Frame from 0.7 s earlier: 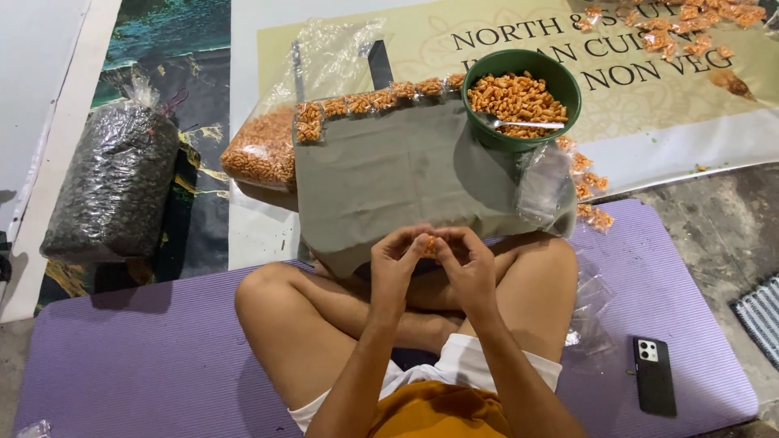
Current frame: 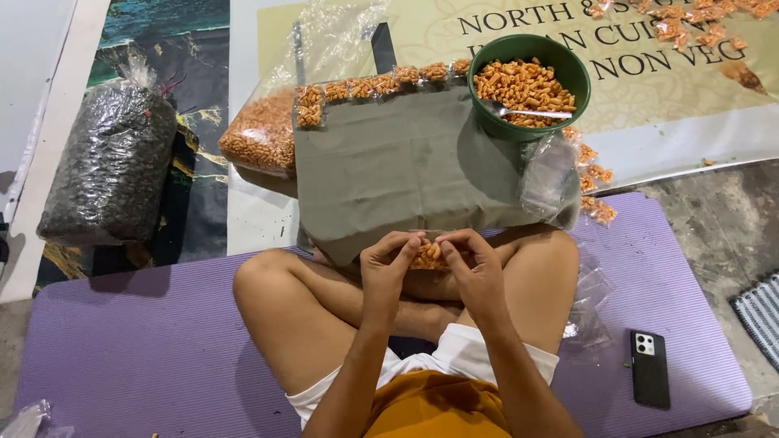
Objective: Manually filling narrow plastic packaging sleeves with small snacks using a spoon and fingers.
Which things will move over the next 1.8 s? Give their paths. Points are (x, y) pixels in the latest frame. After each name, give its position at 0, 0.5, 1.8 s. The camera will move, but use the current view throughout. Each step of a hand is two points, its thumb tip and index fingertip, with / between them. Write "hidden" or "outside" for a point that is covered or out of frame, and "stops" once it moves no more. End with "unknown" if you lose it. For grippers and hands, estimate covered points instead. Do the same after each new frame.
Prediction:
small clear plastic sleeve of orange snacks: (427, 254) (434, 265) (366, 234)
left hand: (418, 237)/(424, 239) (422, 262)/(428, 256) (357, 224)/(354, 231)
right hand: (443, 244)/(437, 243) (445, 256)/(439, 243) (373, 234)/(370, 226)

